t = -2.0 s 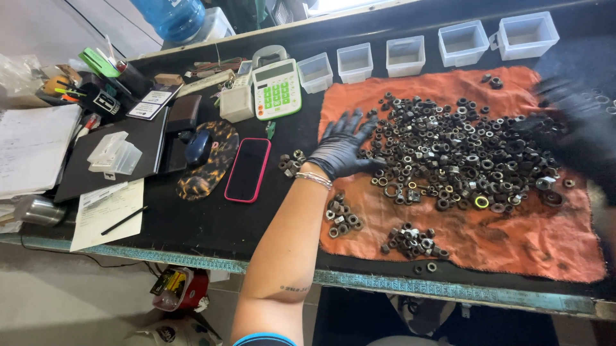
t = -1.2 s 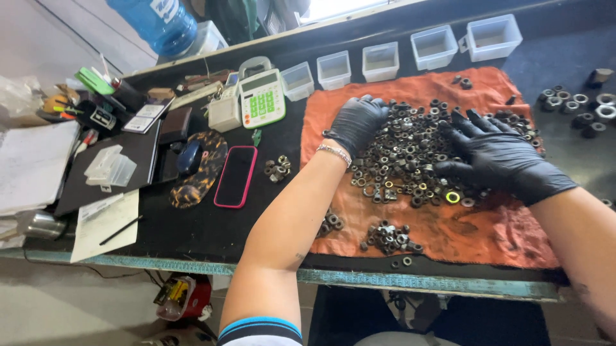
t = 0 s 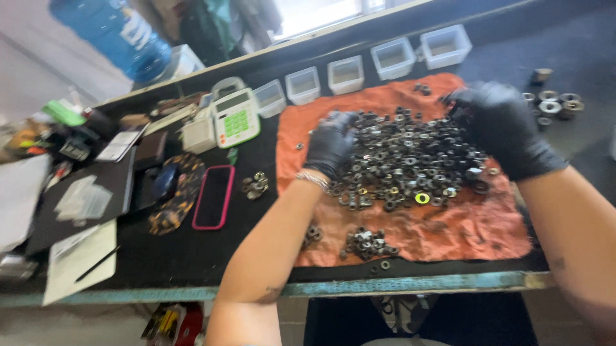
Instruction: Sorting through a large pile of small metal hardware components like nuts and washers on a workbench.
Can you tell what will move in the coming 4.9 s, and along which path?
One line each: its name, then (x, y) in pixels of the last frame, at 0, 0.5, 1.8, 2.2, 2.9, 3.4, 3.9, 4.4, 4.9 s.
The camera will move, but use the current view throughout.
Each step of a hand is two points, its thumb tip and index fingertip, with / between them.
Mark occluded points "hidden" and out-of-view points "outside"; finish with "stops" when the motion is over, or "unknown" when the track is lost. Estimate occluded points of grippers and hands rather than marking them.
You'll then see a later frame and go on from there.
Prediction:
large pile of metal nuts and washers: (404, 159) (408, 158) (397, 157) (399, 157) (398, 157) (393, 154) (392, 153) (386, 150) (386, 151)
left hand: (356, 129)/(359, 117) (348, 131)/(350, 124) (373, 161)/(365, 133) (381, 146)/(371, 112) (355, 175)/(359, 144) (362, 188)/(361, 157) (368, 203)/(362, 160) (374, 210)/(376, 168) (364, 205)/(355, 159)
right hand: (461, 117)/(455, 104) (551, 79)/(550, 74) (421, 155)/(410, 124) (422, 164)/(408, 135) (428, 151)/(417, 119) (408, 192)/(393, 145) (413, 201)/(397, 149) (422, 198)/(398, 167) (402, 189)/(381, 157)

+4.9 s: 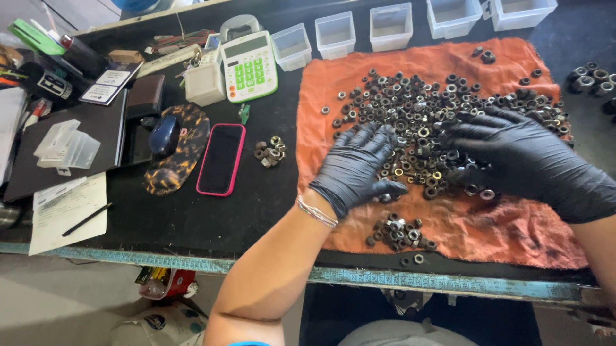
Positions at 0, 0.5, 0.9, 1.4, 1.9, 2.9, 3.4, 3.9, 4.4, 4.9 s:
large pile of metal nuts and washers: (438, 130) (446, 129) (454, 134) (454, 134) (445, 130) (447, 127) (448, 125) (448, 129) (444, 136) (449, 135)
left hand: (402, 191)/(398, 135) (402, 187)/(403, 137) (394, 161)/(397, 143) (386, 143)/(379, 145) (398, 154)/(396, 147) (396, 171)/(390, 120) (396, 187)/(392, 134) (382, 151)/(371, 105) (385, 174)/(378, 123) (387, 181)/(381, 125)
right hand: (454, 179)/(435, 138) (436, 153)/(433, 150) (587, 81)/(583, 68) (548, 82)/(558, 68) (441, 151)/(434, 136) (434, 187)/(425, 126) (439, 199)/(430, 136) (457, 176)/(452, 119) (463, 160)/(465, 106) (527, 100)/(536, 74)

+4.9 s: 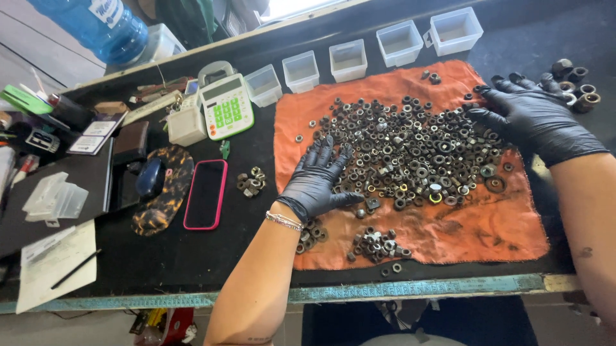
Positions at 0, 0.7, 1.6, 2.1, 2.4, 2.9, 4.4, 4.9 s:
large steel hex nut: hidden hidden hidden (488, 166) (516, 128) (560, 77) (551, 80) (551, 80)
left hand: (359, 198)/(348, 149) (354, 195)/(348, 148) (369, 198)/(369, 152) stops
right hand: (470, 114)/(476, 90) (471, 108)/(464, 98) (442, 152)/(426, 107) (489, 176)/(494, 163) (520, 135)/(516, 127) (559, 75)/(561, 66) (450, 140)/(440, 135) (463, 144)/(451, 145)

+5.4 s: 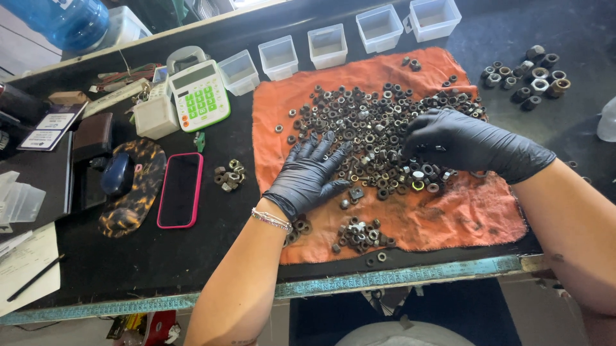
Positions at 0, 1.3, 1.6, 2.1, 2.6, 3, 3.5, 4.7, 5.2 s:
dark steel hex nut: hidden (446, 113) (466, 97) (548, 68) (540, 70) hidden hidden hidden hidden
left hand: (349, 185)/(351, 144) (352, 170)/(351, 165) (354, 177)/(361, 159) (357, 182)/(364, 169) (355, 187)/(366, 166) (354, 188)/(367, 165) (355, 181)/(356, 174) (335, 175)/(366, 161) (352, 183)/(357, 152)
right hand: (410, 157)/(398, 158) (449, 125)/(442, 111) (455, 106)/(457, 97) (536, 68)/(550, 60) (548, 74)/(542, 63) (538, 76)/(545, 63) (532, 75)/(545, 69) (544, 73)/(546, 62) (427, 132)/(421, 96)

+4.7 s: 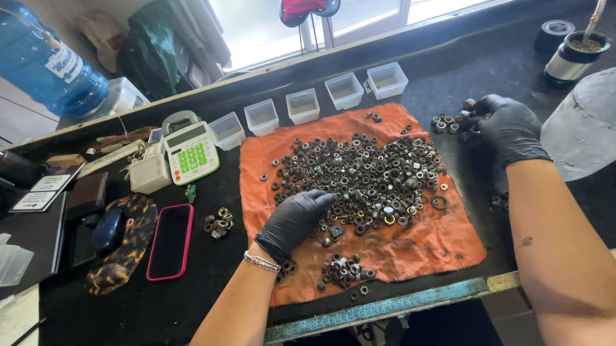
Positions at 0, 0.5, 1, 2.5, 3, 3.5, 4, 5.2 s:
left hand: (312, 213)/(337, 198) (328, 219)/(330, 191) (325, 216)/(330, 186) (325, 217)/(329, 196) (322, 218)/(322, 205) stops
right hand: (474, 117)/(475, 109) (387, 170)/(377, 141) (365, 202)/(349, 183) (348, 183)/(345, 173) (395, 134)/(390, 132) (392, 174)/(387, 167) (394, 160)/(387, 153) (400, 170)/(394, 170)

